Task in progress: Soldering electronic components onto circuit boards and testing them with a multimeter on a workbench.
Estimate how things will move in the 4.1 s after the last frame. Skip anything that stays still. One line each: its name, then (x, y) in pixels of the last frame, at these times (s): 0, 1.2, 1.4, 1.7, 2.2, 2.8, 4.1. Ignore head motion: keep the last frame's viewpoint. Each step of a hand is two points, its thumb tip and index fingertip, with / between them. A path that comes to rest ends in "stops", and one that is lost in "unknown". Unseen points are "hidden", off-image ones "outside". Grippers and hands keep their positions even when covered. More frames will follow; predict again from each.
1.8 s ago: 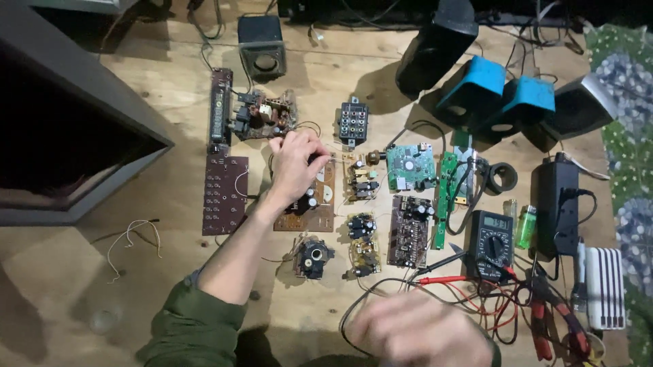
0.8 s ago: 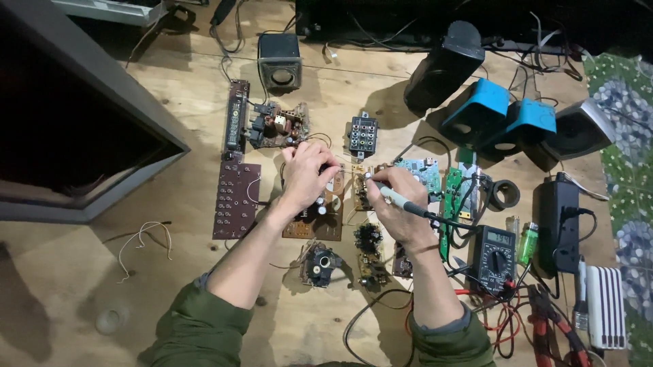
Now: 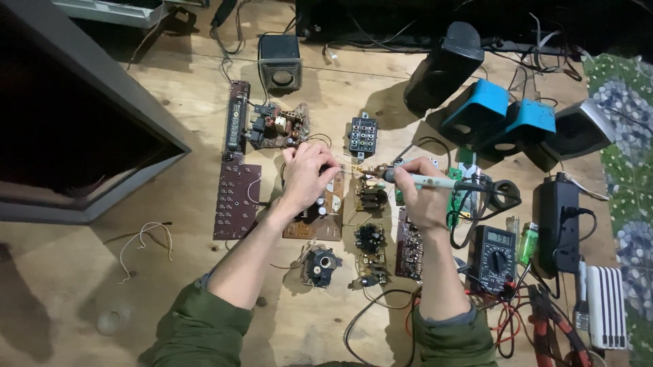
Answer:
soldering iron with pale grey-green handle: (416, 179) (423, 159) stops
right hand: (397, 167)/(396, 170) (409, 152)/(410, 153) stops

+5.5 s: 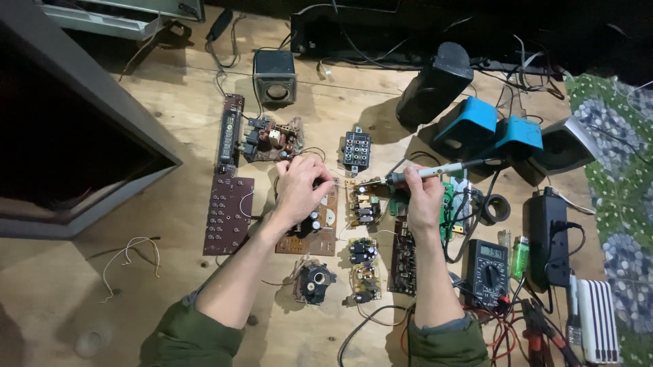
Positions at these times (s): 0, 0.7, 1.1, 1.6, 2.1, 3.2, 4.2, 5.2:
left hand: (334, 185)/(330, 184) (334, 184)/(329, 183) (334, 183)/(330, 182) (334, 184)/(330, 182) (334, 183)/(330, 182) (334, 184)/(331, 182) (334, 184)/(330, 181) (317, 173)/(318, 170)
right hand: (409, 167)/(405, 170) (412, 167)/(408, 170) (414, 166)/(410, 170) (394, 170)/(392, 174) (402, 169)/(398, 172) (409, 166)/(405, 171) (407, 165)/(404, 171) (398, 170)/(400, 173)

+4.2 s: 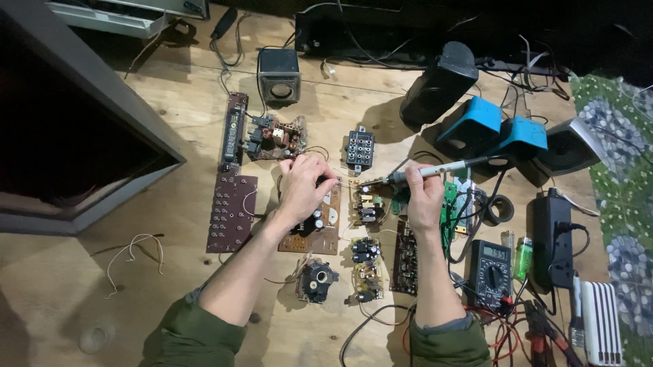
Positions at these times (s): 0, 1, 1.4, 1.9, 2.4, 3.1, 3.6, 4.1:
soldering iron with pale grey-green handle: (420, 172) (419, 175) (420, 178) (421, 187) (422, 253) (417, 256) (415, 259) (411, 260)
left hand: (337, 183)/(333, 181) (320, 173)/(321, 169) (310, 180)/(309, 175) (336, 218)/(335, 214) (343, 233)/(337, 228) (349, 236)/(338, 229) (351, 234)/(341, 229) (347, 228)/(340, 231)
right hand: (410, 165)/(407, 171) (402, 170)/(403, 173) (400, 174)/(406, 176) (396, 183)/(404, 180) (405, 244)/(406, 240) (400, 244)/(401, 243) (397, 245)/(395, 244) (392, 246)/(391, 244)

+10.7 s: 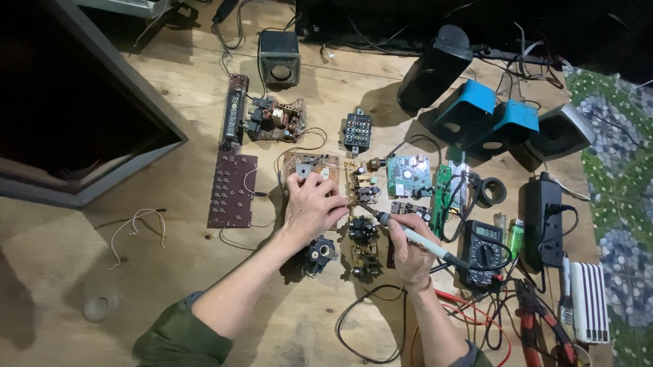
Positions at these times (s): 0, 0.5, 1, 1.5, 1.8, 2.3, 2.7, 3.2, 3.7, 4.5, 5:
soldering iron with pale grey-green handle: (407, 232) (407, 232) (407, 233) (406, 232) (441, 234) (434, 231) (414, 231) stops
right hand: (391, 218)/(391, 217) (392, 218)/(390, 219) (391, 219)/(391, 218) (391, 219)/(391, 219) (421, 214)/(415, 216) (418, 211)/(413, 215) (399, 217)/(396, 217) stops

